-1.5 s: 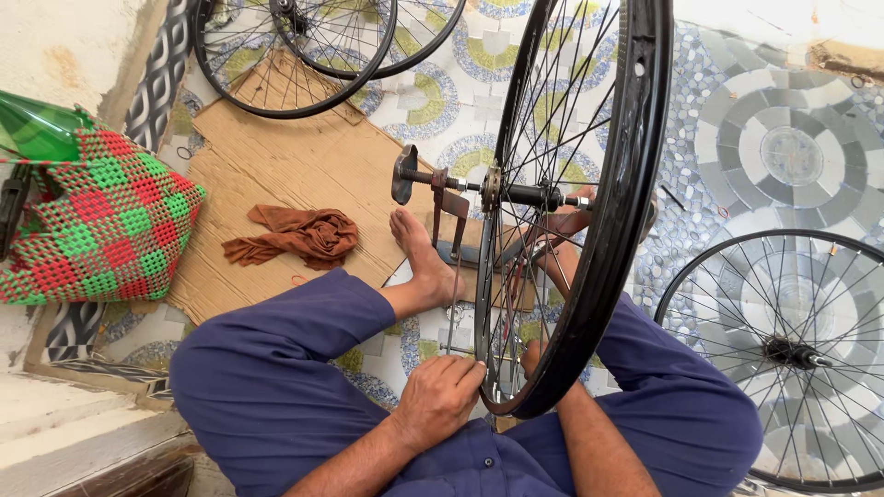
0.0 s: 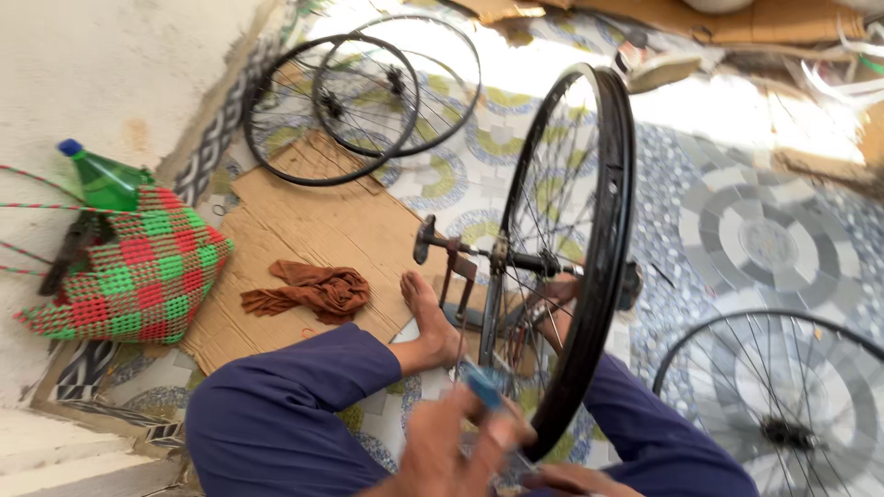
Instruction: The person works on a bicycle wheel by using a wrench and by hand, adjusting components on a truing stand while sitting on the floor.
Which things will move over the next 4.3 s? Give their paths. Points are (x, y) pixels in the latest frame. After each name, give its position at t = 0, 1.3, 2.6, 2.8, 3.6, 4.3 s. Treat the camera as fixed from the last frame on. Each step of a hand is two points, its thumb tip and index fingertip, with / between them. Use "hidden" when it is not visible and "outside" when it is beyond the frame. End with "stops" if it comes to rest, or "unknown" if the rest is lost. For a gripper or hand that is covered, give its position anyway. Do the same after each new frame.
black spoked bicycle wheel: (564, 262) (547, 279) (540, 279) stops
round silver spoke wrench: hidden (599, 436) hidden hidden (691, 436) (630, 480)
blue-handled wrench: (482, 387) (562, 433) hidden hidden (621, 357) (637, 432)
left hand: (513, 426)/(501, 414) (492, 293)/(481, 262) (485, 295)/(477, 257) (485, 294)/(477, 259) (458, 309)/(461, 278) (487, 375)/(475, 352)
right hand: (583, 468)/(575, 470) (585, 428)/(579, 419) (549, 295)/(553, 283) (556, 270)/(556, 300) (652, 371)/(636, 375) (614, 455)/(591, 456)

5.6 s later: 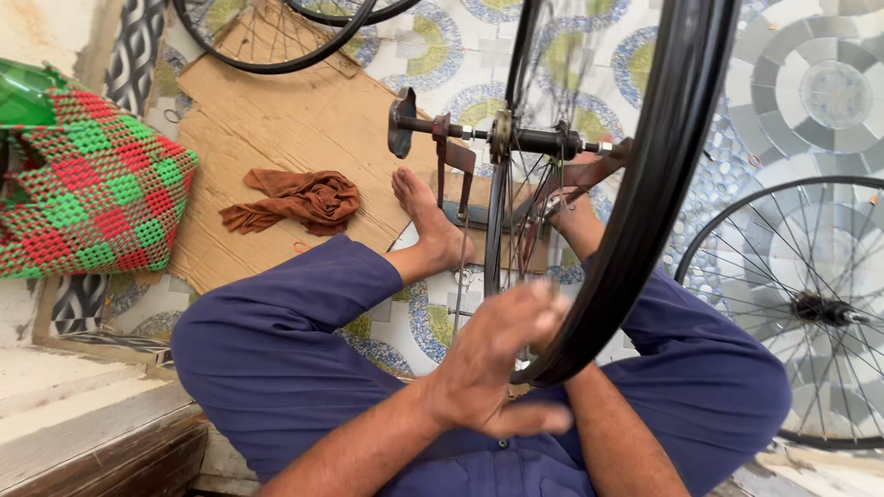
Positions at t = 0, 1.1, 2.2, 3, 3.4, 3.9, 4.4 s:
black spoked bicycle wheel: (587, 142) (599, 124) (629, 120) (623, 114) (620, 116) (616, 110) (632, 107)
round silver spoke wrench: hidden (476, 265) (591, 300) (564, 296) (546, 302) (538, 301) (529, 300)
left hand: (563, 420)/(547, 319) (411, 253)/(423, 255) (536, 264)/(522, 222) (531, 262)/(537, 255) (529, 261)/(534, 253) (543, 296)/(522, 273) (518, 302)/(545, 292)
right hand: (529, 321)/(537, 318) (492, 303)/(479, 278) (588, 300)/(580, 289) (558, 287)/(556, 280) (538, 293)/(541, 283) (540, 338)/(551, 318) (544, 352)/(548, 342)

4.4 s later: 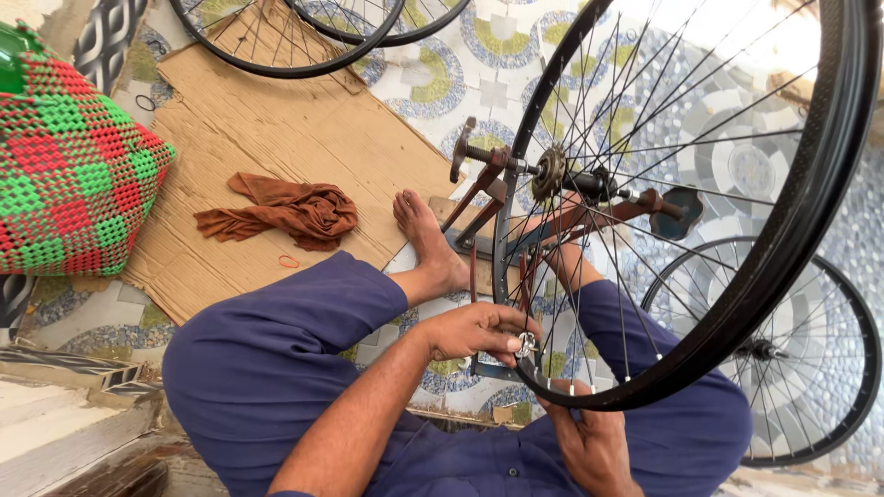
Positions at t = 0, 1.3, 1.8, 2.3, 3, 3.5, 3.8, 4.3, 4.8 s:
black spoked bicycle wheel: (628, 184) (619, 186) (621, 183) (611, 182) (611, 184) (606, 181) (607, 180) (609, 183) (621, 187)
round silver spoke wrench: (525, 344) (546, 358) (547, 348) (546, 361) (547, 361) (572, 334) (537, 347) (544, 358) (554, 374)
left hand: (522, 347)/(543, 338) (556, 362)/(551, 361) (543, 351)/(557, 341) (539, 364)/(565, 344) (561, 367)/(544, 332) (528, 318)/(528, 311) (529, 318)/(532, 312) (540, 351)/(527, 333) (538, 369)/(566, 361)
right hand: (545, 396)/(548, 386) (585, 393)/(574, 377) (579, 393)/(577, 375) (577, 395)/(577, 375) (588, 413)/(586, 382) (580, 348)/(582, 329) (549, 354)/(540, 332) (543, 371)/(538, 363) (554, 400)/(565, 390)

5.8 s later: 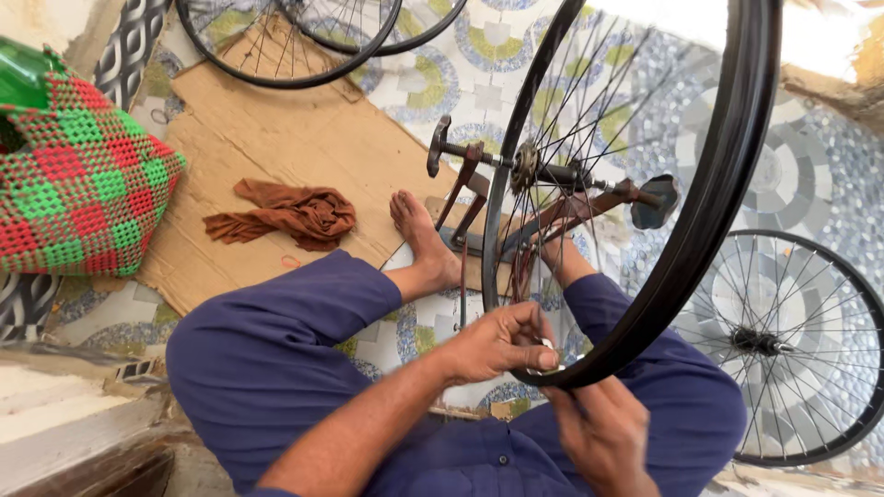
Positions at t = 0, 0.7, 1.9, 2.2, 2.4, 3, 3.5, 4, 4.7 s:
black spoked bicycle wheel: (601, 175) (598, 178) (587, 173) (589, 172) (584, 176) (572, 181) (552, 184) (589, 185) (591, 177)
round silver spoke wrench: (546, 352) (566, 344) (524, 343) (518, 341) (527, 354) (522, 355) (493, 338) (524, 353) (525, 337)
left hand: (556, 357)/(553, 343) (547, 343)/(581, 330) (531, 342)/(528, 336) (534, 343)/(509, 322) (521, 351)/(533, 341) (504, 351)/(532, 342) (511, 344)/(488, 325) (532, 366)/(534, 347) (516, 307)/(515, 299)
right hand: (552, 386)/(557, 372) (586, 369)/(591, 359) (541, 383)/(550, 370) (529, 385)/(533, 375) (553, 389)/(556, 378) (544, 387)/(548, 367) (509, 387)/(518, 370) (543, 398)/(552, 378) (532, 342)/(528, 318)

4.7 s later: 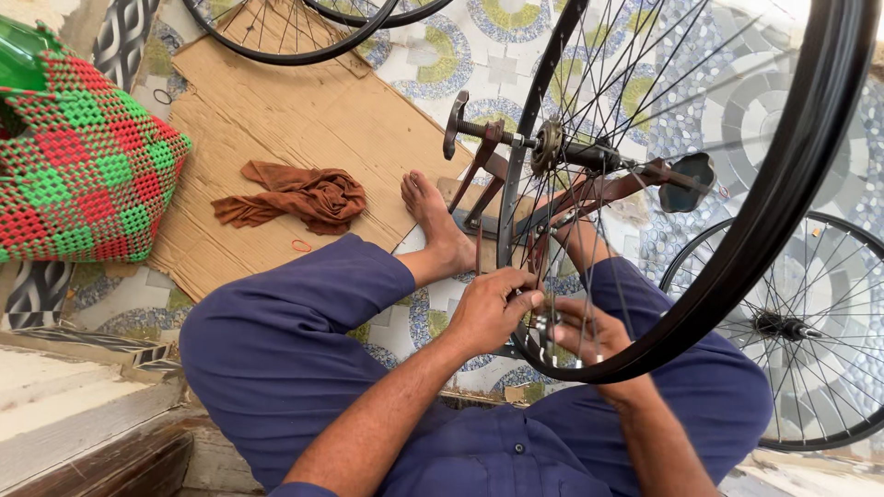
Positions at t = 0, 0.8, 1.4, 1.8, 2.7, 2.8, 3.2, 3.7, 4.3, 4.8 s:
round silver spoke wrench: (547, 326) (535, 334) hidden hidden (539, 330) (536, 326) (566, 352) hidden hidden (533, 330)
left hand: (539, 297)/(537, 288) (538, 319)/(544, 313) (549, 334)/(544, 326) (550, 338)/(545, 332) (549, 344)/(548, 327) (545, 341)/(523, 312) (541, 352)/(576, 334) (530, 302)/(539, 295) (531, 329)/(536, 317) (524, 301)/(516, 296)
right hand: (555, 332)/(550, 307) (545, 337)/(548, 323) (555, 363)/(552, 338) (547, 372)/(551, 358) (547, 373)/(546, 357) (533, 361)/(538, 351) (579, 387)/(585, 366) (551, 373)/(557, 360) (564, 376)/(571, 360) (534, 330)/(532, 308)

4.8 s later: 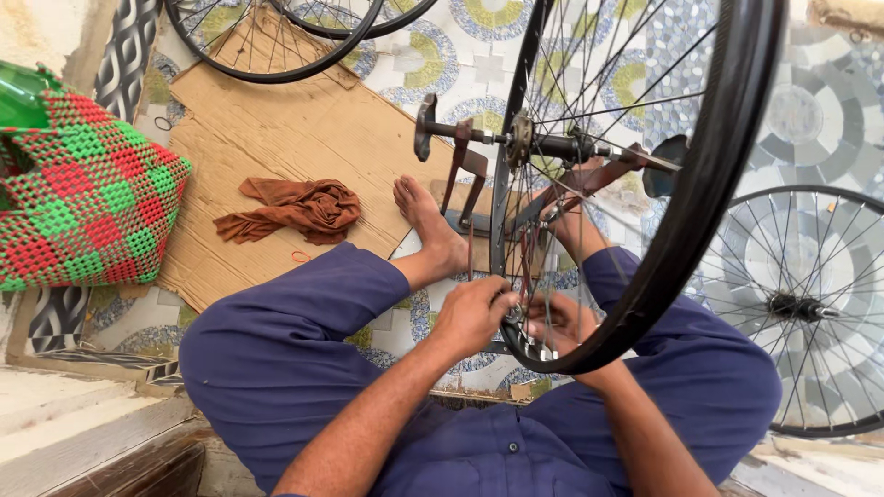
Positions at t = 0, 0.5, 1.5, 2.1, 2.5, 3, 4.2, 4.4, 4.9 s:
black spoked bicycle wheel: (594, 146) (595, 153) (581, 136) (596, 130) (595, 131) (587, 129) (586, 130) (586, 131) (596, 137)
round silver spoke wrench: (526, 324) (526, 291) (545, 315) (547, 311) (551, 318) (553, 323) (557, 329) (556, 329) (541, 324)
left hand: (515, 296)/(508, 291) (558, 365)/(537, 330) (515, 280)/(505, 245) (536, 276)/(517, 230) (535, 280)/(520, 235) (535, 282)/(526, 239) (533, 285)/(515, 244) (533, 284)/(516, 244) (528, 279)/(513, 233)
right hand: (526, 325)/(524, 303) (526, 297)/(533, 279) (557, 321)/(552, 298) (560, 313)/(549, 294) (557, 311)/(542, 297) (569, 322)/(547, 305) (581, 322)/(558, 286) (580, 327)/(553, 291) (529, 325)/(547, 314)

